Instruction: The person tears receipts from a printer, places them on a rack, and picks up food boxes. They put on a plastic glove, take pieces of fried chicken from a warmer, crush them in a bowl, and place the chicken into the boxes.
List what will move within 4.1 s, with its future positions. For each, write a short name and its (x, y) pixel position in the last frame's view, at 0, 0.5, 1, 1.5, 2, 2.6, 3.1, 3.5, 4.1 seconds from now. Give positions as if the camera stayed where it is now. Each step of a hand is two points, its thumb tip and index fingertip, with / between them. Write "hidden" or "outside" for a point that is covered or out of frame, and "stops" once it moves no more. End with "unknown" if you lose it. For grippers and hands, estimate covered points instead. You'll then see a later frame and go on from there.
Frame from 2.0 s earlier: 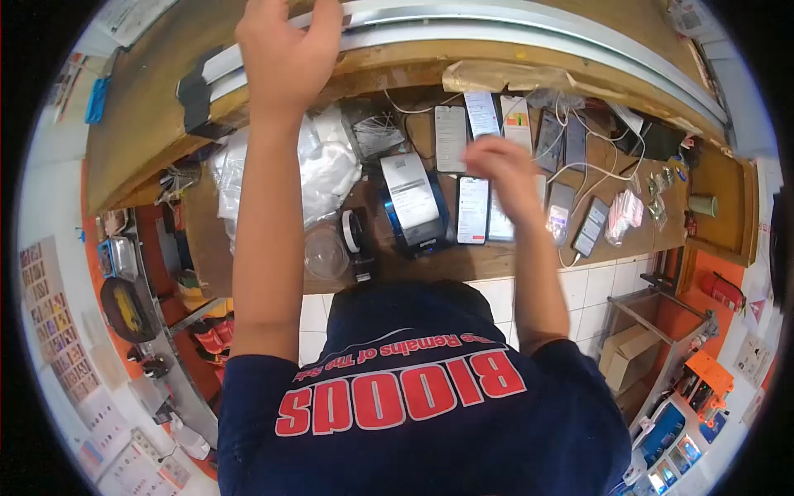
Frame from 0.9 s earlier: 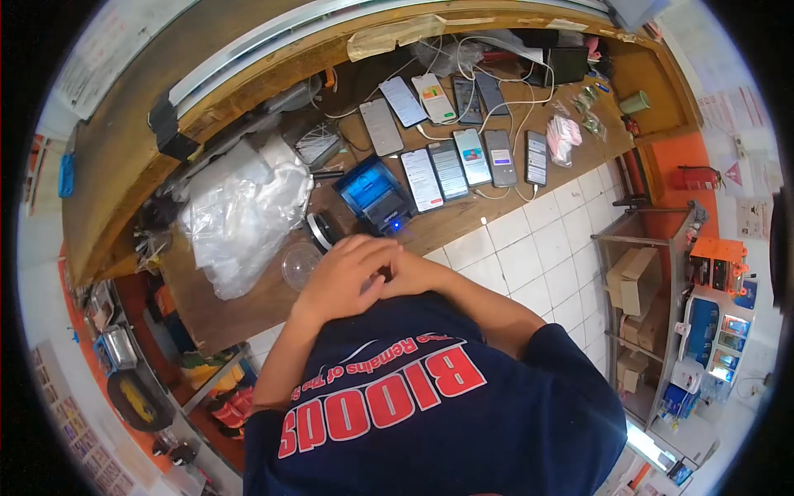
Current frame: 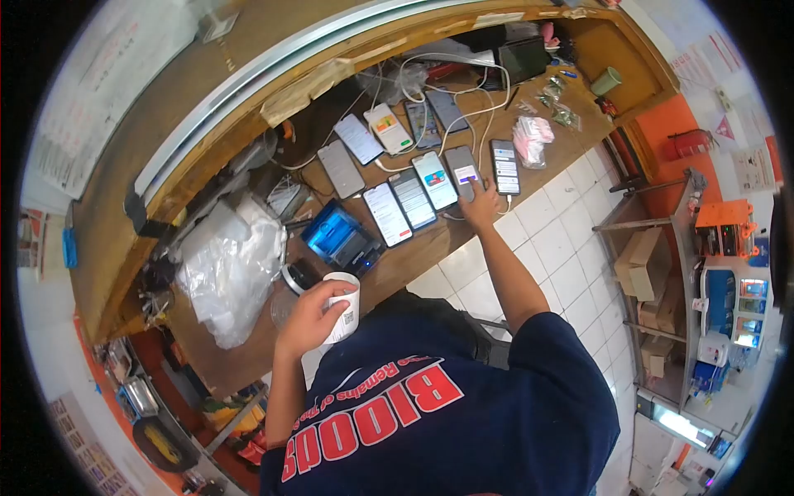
long white paper receipt: (344, 305) (372, 263) (365, 253) (314, 259) (297, 216) (208, 149) (212, 147) (217, 143) hidden
short white paper receipt: hidden hidden hidden (400, 231) (369, 234) (411, 258) (410, 237) (394, 245) (414, 245)
left hand: (347, 306)/(352, 290) (359, 265)/(363, 250) (346, 237)/(343, 235) (303, 238)/(302, 238) (259, 233)/(256, 221) (182, 141)/(176, 124) (210, 152)/(195, 137) (220, 153)/(204, 137) outside
right hand: (462, 198)/(472, 177) (375, 271)/(371, 254) (373, 231)/(374, 227) (381, 207)/(382, 205) (347, 209)/(350, 203) (407, 233)/(403, 219) (422, 220)/(426, 201) (404, 230)/(409, 210) (422, 232)/(427, 214)

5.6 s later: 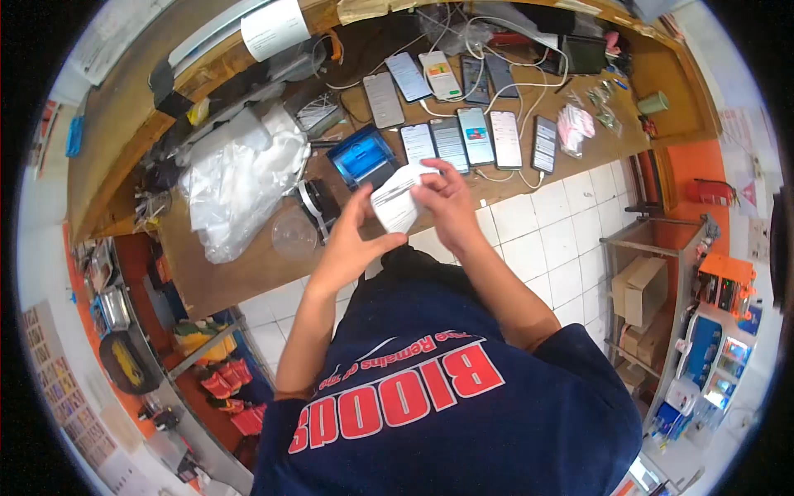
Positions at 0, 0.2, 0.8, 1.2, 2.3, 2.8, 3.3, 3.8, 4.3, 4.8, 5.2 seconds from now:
short white paper receipt: (399, 198) (365, 243) (349, 296) (389, 238) (466, 175) (455, 186) (456, 194) (459, 196) (454, 199) (451, 201) (447, 201)
left hand: (398, 232)/(376, 190) (372, 264)/(369, 245) (354, 308)/(350, 293) (393, 252)/(385, 237) (471, 186)/(459, 175) (462, 198)/(451, 187) (463, 205)/(452, 195) (466, 207)/(456, 197) (460, 211)/(452, 202) stops
right hand: (415, 192)/(422, 163) (385, 243)/(386, 215) (542, 214)/(545, 207) (548, 172)/(549, 164) (546, 156)/(556, 148) (550, 161)/(554, 149) (544, 156)/(552, 149) (551, 157)/(554, 149) (541, 160)/(547, 142) stops

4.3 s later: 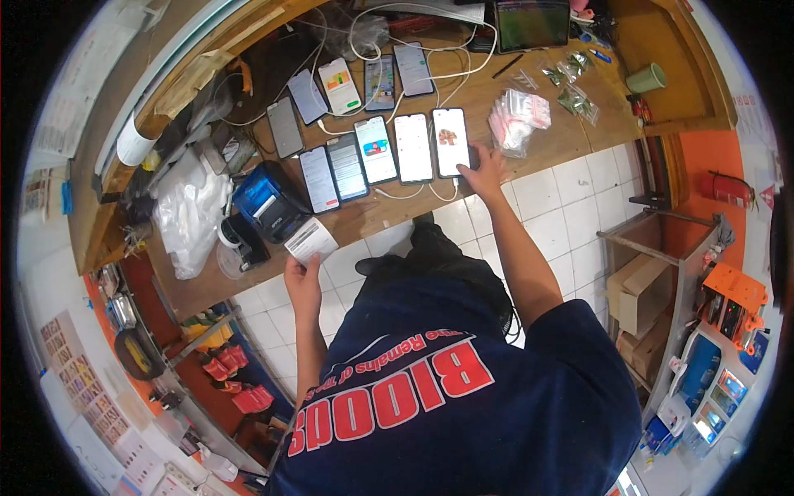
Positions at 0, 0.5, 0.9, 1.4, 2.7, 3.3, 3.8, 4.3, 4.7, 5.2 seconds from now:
short white paper receipt: (311, 242) (311, 243) (308, 243) (306, 244) (281, 264) (259, 323) (246, 325) (235, 307) (240, 299) (250, 290)
short white paper receipt: (263, 205) (263, 205) (263, 205) (263, 205) (263, 205) (254, 196) (242, 206) stops
left hand: (315, 254)/(311, 244) (315, 255)/(311, 245) (313, 255)/(309, 244) (311, 255)/(307, 244) (288, 274)/(280, 263) (264, 329)/(256, 321) (249, 331)/(243, 322) (235, 313)/(234, 302) (237, 309)/(239, 297) (237, 301)/(242, 287)
right hand: (459, 168)/(470, 145) (458, 163)/(471, 143) (460, 163)/(469, 140) (459, 158)/(469, 139) (426, 146)/(428, 139) (241, 191)/(252, 171) (240, 203)/(233, 182) (241, 200)/(234, 179) (242, 204)/(236, 185) (257, 209)/(248, 188)

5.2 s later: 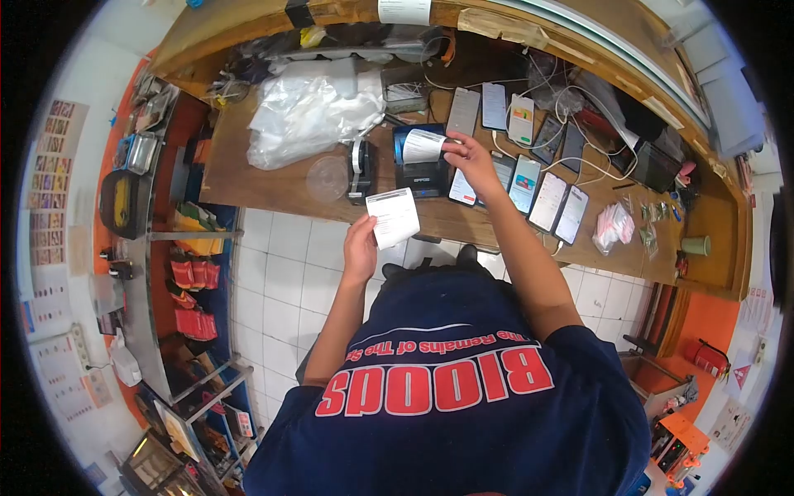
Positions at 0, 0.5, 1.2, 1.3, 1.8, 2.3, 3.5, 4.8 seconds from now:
short white paper receipt: (393, 217) (403, 213) (378, 217) (370, 222) (393, 250) (423, 245) hidden hidden
short white paper receipt: (423, 146) (422, 148) (418, 170) (412, 172) (414, 223) (439, 228) (433, 229) hidden
left hand: (370, 218)/(384, 209) (379, 224)/(397, 215) (363, 233)/(370, 221) (358, 231)/(364, 221) (403, 234)/(401, 225) (435, 227)/(434, 223) (429, 229)/(428, 225) unknown
right hand: (446, 157)/(446, 134) (442, 161)/(441, 138) (431, 188)/(433, 172) (416, 194)/(417, 180) (433, 234)/(425, 214) (551, 216)/(573, 196) (549, 216)/(567, 198) (548, 221)/(567, 203)

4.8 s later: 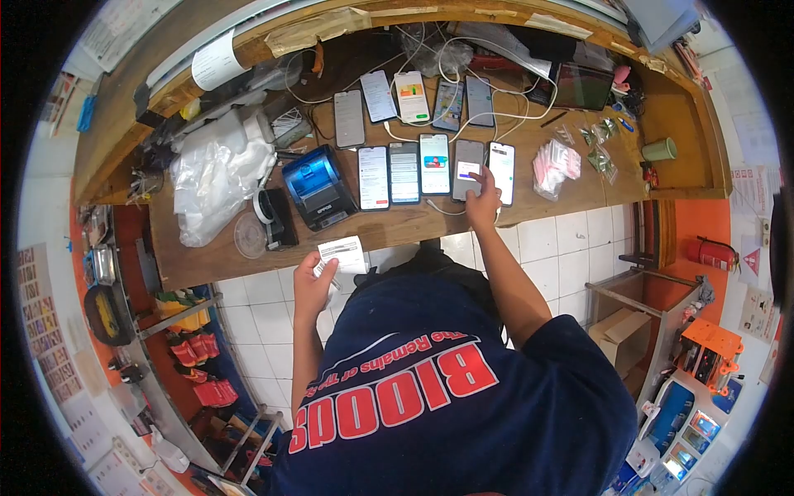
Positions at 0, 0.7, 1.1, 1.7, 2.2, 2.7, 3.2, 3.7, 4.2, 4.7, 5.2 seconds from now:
short white paper receipt: hidden (347, 254) (354, 252) (364, 252) (370, 251) (375, 249) (375, 249) (372, 251) (367, 251) (363, 251) (333, 257)
right hand: (470, 194)/(484, 167) (471, 200)/(484, 175) (480, 199)/(492, 181) (506, 205)/(513, 198) (508, 203)/(515, 197) (511, 202)/(514, 196) (511, 203)/(514, 197) (511, 201)/(513, 195) (504, 188)/(515, 196) (502, 194)/(511, 194) (403, 205)/(404, 193)

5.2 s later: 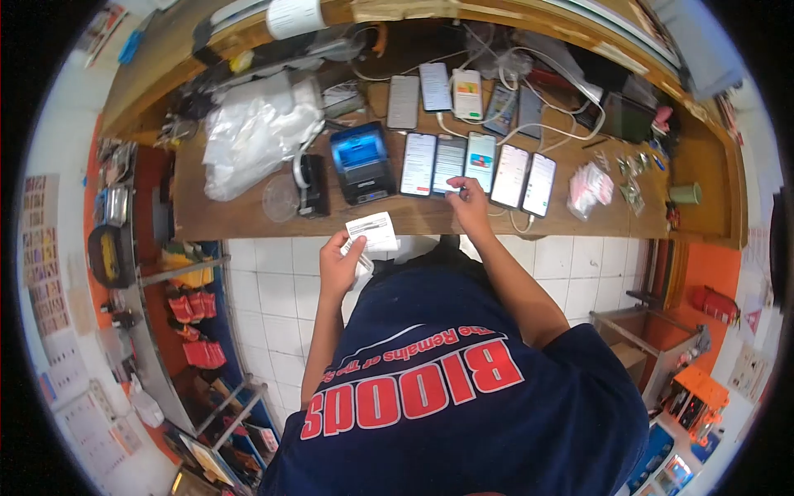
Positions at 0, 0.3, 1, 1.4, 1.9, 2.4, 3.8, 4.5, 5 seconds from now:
short white paper receipt: (362, 267) (334, 272) (267, 262) (250, 269) (280, 263) (287, 254) (315, 243) (336, 233) (340, 220)
short white paper receipt: (372, 232) (333, 232) (312, 234) (293, 244) (280, 242) hidden hidden hidden hidden
short white paper receipt: hidden hidden hidden hidden (349, 165) (349, 165) (361, 158) (362, 158) (359, 152)
left hand: (361, 238)/(362, 232) (322, 241)/(327, 236) (256, 271)/(243, 256) (242, 279)/(239, 260) (274, 275)/(276, 258) (292, 268)/(287, 253) (306, 253)/(295, 230) (323, 242)/(318, 221) (327, 229)/(319, 207)
right hand: (449, 195)/(451, 183) (350, 241)/(350, 229) (316, 229)/(315, 220) (297, 243)/(295, 208) (296, 264)/(279, 246) (304, 252)/(286, 224) (382, 172)/(383, 166) (379, 169)/(383, 166) (372, 161)/(379, 157)

